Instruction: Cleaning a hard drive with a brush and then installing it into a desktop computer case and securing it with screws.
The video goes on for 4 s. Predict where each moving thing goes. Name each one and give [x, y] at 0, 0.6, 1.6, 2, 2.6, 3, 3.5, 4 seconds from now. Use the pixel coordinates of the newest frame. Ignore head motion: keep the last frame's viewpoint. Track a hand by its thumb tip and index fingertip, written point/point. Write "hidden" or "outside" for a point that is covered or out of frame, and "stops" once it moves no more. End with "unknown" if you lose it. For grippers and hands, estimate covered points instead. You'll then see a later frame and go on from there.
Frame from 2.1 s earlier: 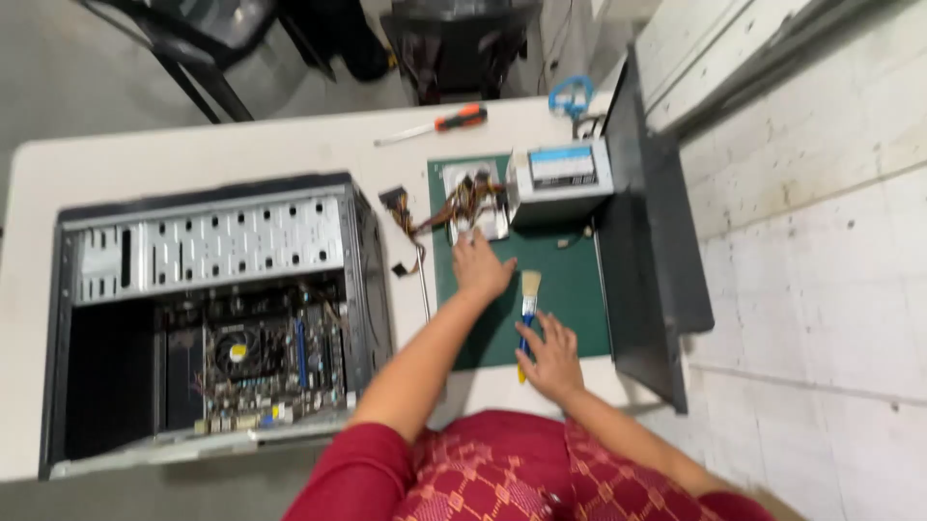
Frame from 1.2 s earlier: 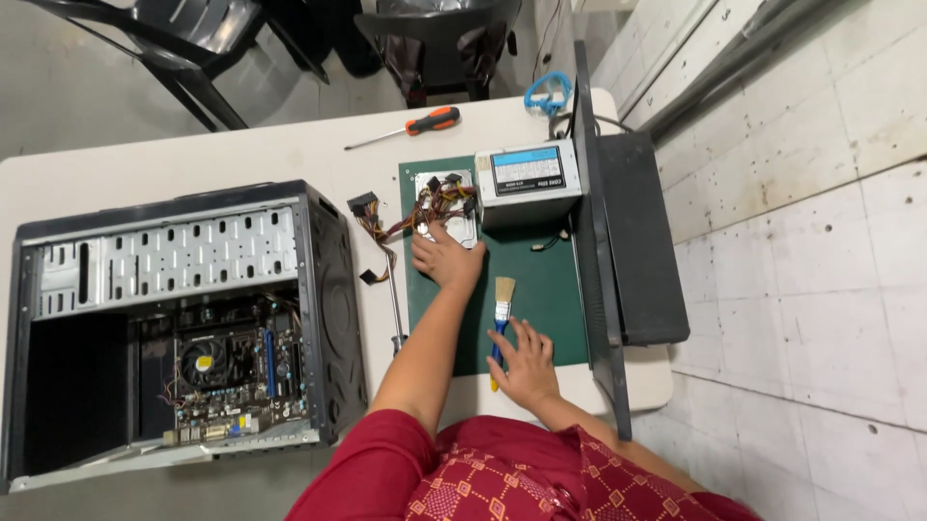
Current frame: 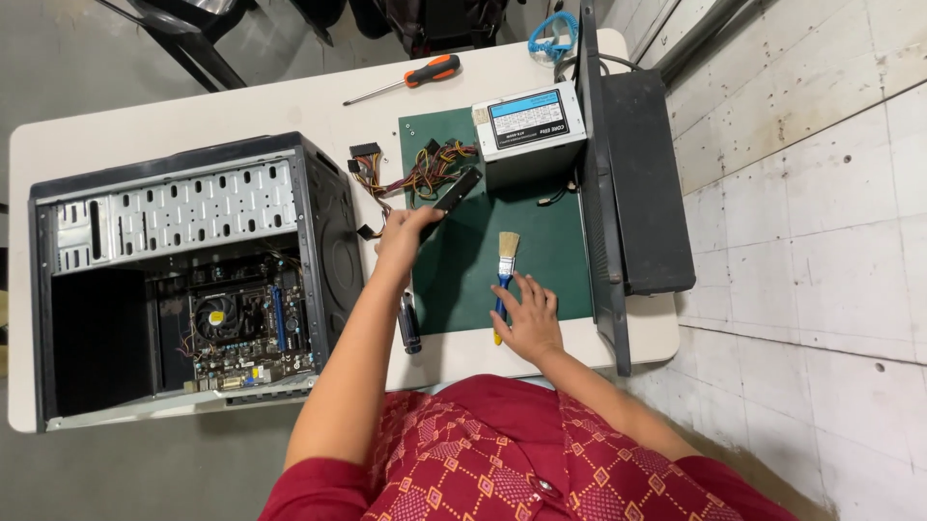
black and silver hard drive: [448, 201] [461, 309] [441, 306] [416, 305] [380, 327] [354, 359] [346, 365] [352, 349]
blue and yellow paintbrush: [504, 285] [504, 285] [539, 280] [505, 307] [503, 336] [492, 326] [485, 357] [463, 376]
left hand: [444, 212]/[422, 220] [457, 296]/[455, 316] [455, 284]/[466, 269] [414, 279]/[432, 260] [375, 308]/[398, 270] [363, 339]/[382, 282] [345, 346]/[363, 284] [347, 332]/[367, 295]
right hand: [492, 313]/[494, 288] [494, 315]/[499, 291] [536, 285]/[526, 254] [448, 317]/[458, 304] [421, 356]/[436, 351] [422, 349]/[433, 340] [400, 383]/[413, 374] [368, 412]/[390, 403]

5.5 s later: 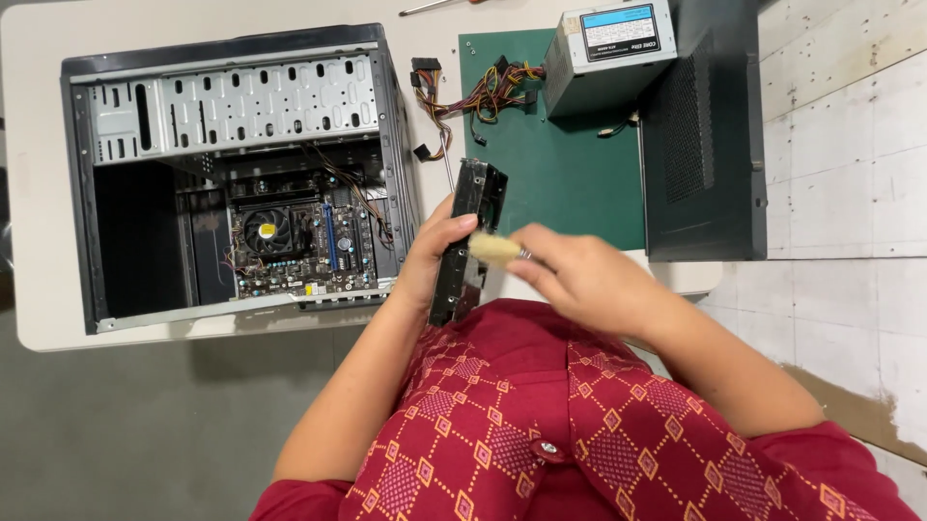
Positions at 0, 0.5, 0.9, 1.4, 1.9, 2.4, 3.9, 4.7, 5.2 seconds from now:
black and silver hard drive: [468, 242] [458, 238] [464, 235] [472, 231] [471, 243] [473, 245] [451, 264] [437, 240] [440, 243]
blue and yellow paintbrush: [558, 265] [546, 270] [551, 266] [570, 253] [590, 222] [584, 234] [558, 220] [520, 284] [526, 278]
left hand: [474, 221]/[485, 191] [460, 222]/[474, 191] [461, 210]/[476, 184] [462, 171]/[502, 195] [463, 200]/[499, 238] [484, 200]/[495, 189] [450, 303]/[491, 196] [397, 195]/[469, 185] [415, 204]/[464, 179]
right hand: [517, 267]/[514, 258] [507, 270]/[511, 268] [517, 258]/[521, 257] [532, 241]/[543, 244] [560, 218]/[554, 192] [545, 232]/[529, 212] [516, 237]/[502, 225] [486, 293]/[464, 270] [486, 277]/[483, 270]

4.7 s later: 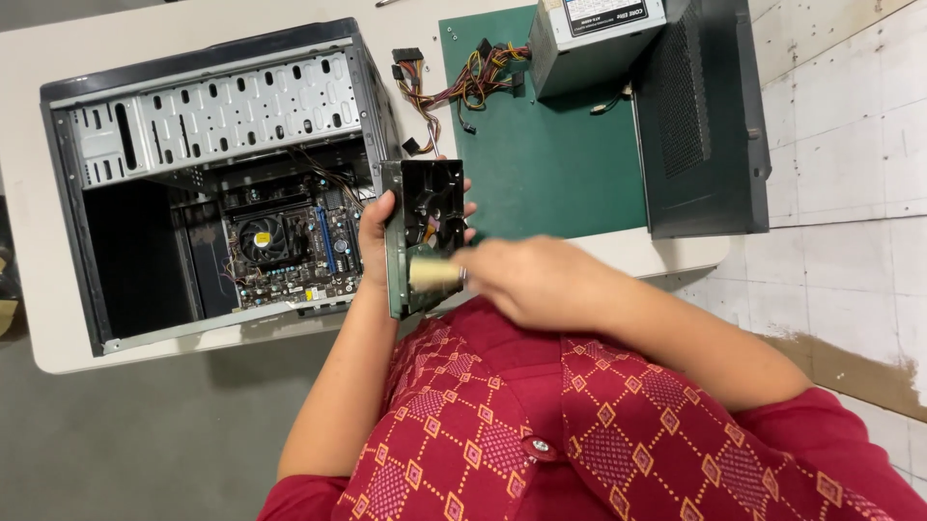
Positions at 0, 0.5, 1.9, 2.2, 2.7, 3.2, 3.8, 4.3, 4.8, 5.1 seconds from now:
black and silver hard drive: [427, 236] [431, 239] [436, 245] [441, 241] [408, 200] [394, 195] [381, 194] [381, 198] [416, 195] [431, 219]
blue and yellow paintbrush: [514, 275] [520, 268] [539, 260] [535, 227] [526, 269] [540, 272] [527, 270] [523, 272] [561, 228] [562, 216]
left hand: [382, 194]/[455, 177] [401, 202]/[450, 171] [411, 192]/[466, 186] [406, 182]/[474, 191] [394, 169]/[419, 173] [377, 163]/[394, 179] [359, 168]/[377, 182] [357, 171]/[377, 181] [364, 187]/[381, 178] [378, 180]/[418, 175]
right hand: [480, 287]/[456, 265] [478, 271]/[476, 263] [498, 259]/[501, 256] [496, 224]/[489, 207] [502, 272]/[469, 244] [516, 277]/[506, 253] [503, 276]/[492, 249] [495, 277]/[484, 250] [545, 235]/[532, 203] [546, 224]/[524, 190]

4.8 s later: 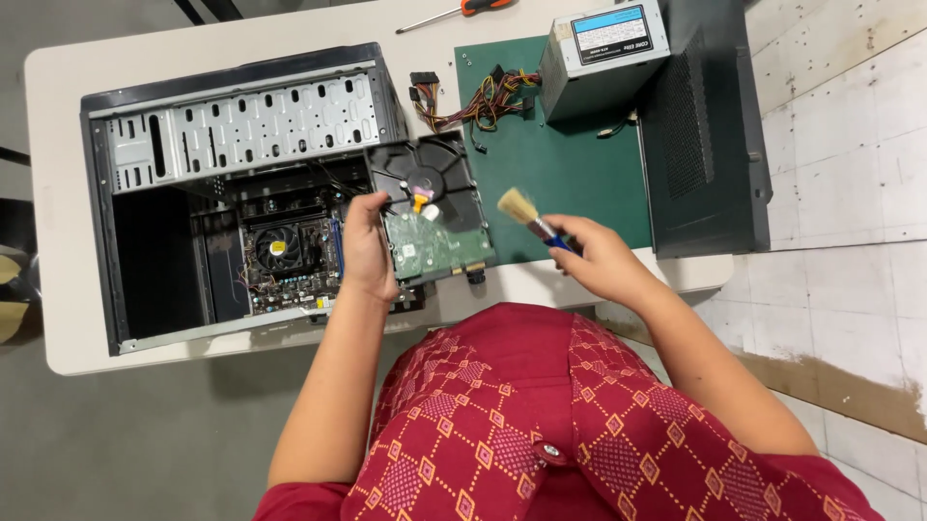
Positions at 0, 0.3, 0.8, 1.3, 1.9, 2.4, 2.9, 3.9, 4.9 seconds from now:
black and silver hard drive: [430, 208] [444, 232] [434, 249] [430, 246] [439, 235] [462, 236] [468, 240] [466, 238] [472, 248]
blue and yellow paintbrush: [569, 245] [572, 230] [568, 238] [559, 291] [569, 265] [581, 230] [574, 266] [553, 246] [559, 229]
left hand: [380, 200]/[397, 192] [395, 192]/[433, 189] [388, 204]/[427, 203] [384, 207]/[421, 204] [387, 192]/[425, 193] [399, 215]/[419, 207] [407, 213]/[425, 208] [427, 198]/[434, 194] [413, 221]/[430, 224]
right hand: [553, 251]/[541, 220] [556, 238]/[536, 206] [557, 251]/[526, 224] [555, 300]/[521, 286] [582, 257]/[546, 255] [558, 244]/[546, 227] [506, 259]/[496, 237] [509, 231]/[500, 211] [512, 220]/[502, 211]

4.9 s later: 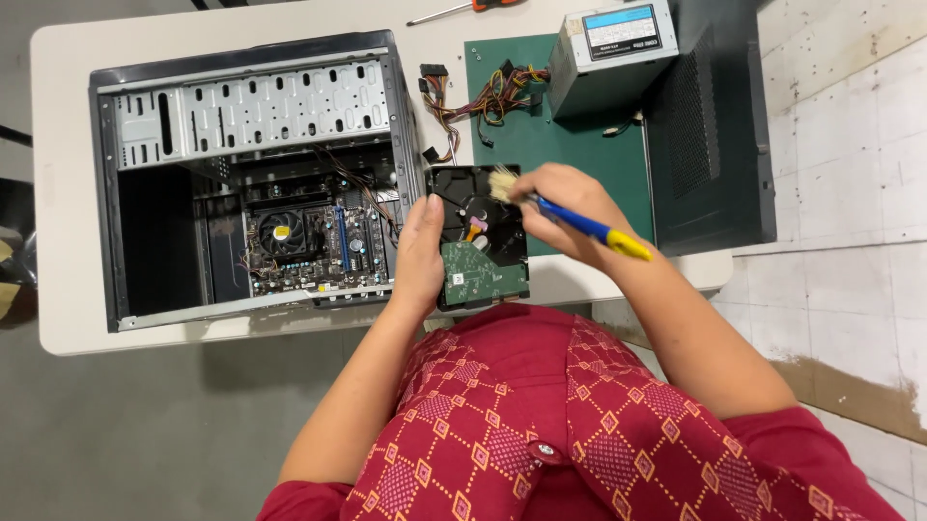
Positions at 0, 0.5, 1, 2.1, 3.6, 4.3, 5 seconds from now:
black and silver hard drive: [479, 234] [483, 237] [489, 242] [504, 232] [480, 253] [468, 234] [455, 236]
blue and yellow paintbrush: [568, 216] [578, 208] [570, 212] [581, 227] [617, 202] [589, 211] [565, 239]
left hand: [422, 205]/[438, 210] [441, 200]/[430, 199] [441, 202]/[461, 210] [543, 230]/[453, 184] [489, 292]/[490, 159] [466, 197]/[440, 167] [452, 194]/[422, 171]
right hand: [522, 205]/[511, 196] [527, 192]/[514, 181] [526, 200]/[517, 192] [541, 200]/[556, 176] [541, 191]/[538, 174] [509, 207]/[489, 190] [497, 228]/[477, 213]

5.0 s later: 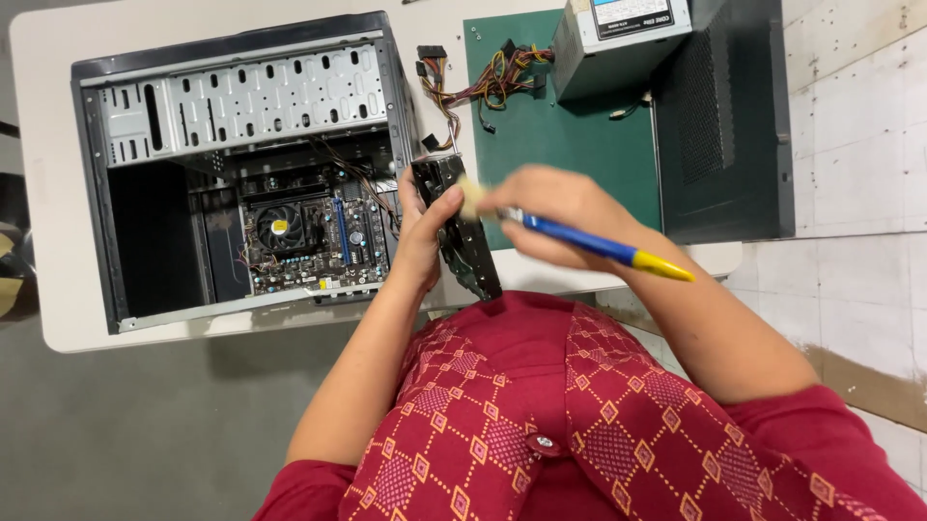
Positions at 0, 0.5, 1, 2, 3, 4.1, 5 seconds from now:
black and silver hard drive: [459, 229] [466, 229] [469, 225] [451, 197] [457, 203] [488, 226] [442, 257]
blue and yellow paintbrush: [575, 236] [584, 227] [596, 226] [574, 299] [588, 315] [587, 293] [557, 186]
left hand: [456, 186]/[424, 160] [473, 191]/[430, 159] [476, 186]/[431, 156] [440, 155]/[460, 182] [442, 157]/[461, 179] [482, 171]/[477, 162] [382, 214]/[465, 205]
right hand: [503, 224]/[482, 209] [508, 223]/[489, 205] [522, 216]/[507, 194] [517, 274]/[501, 259] [523, 282]/[514, 278] [511, 293]/[499, 290] [560, 207]/[564, 189]

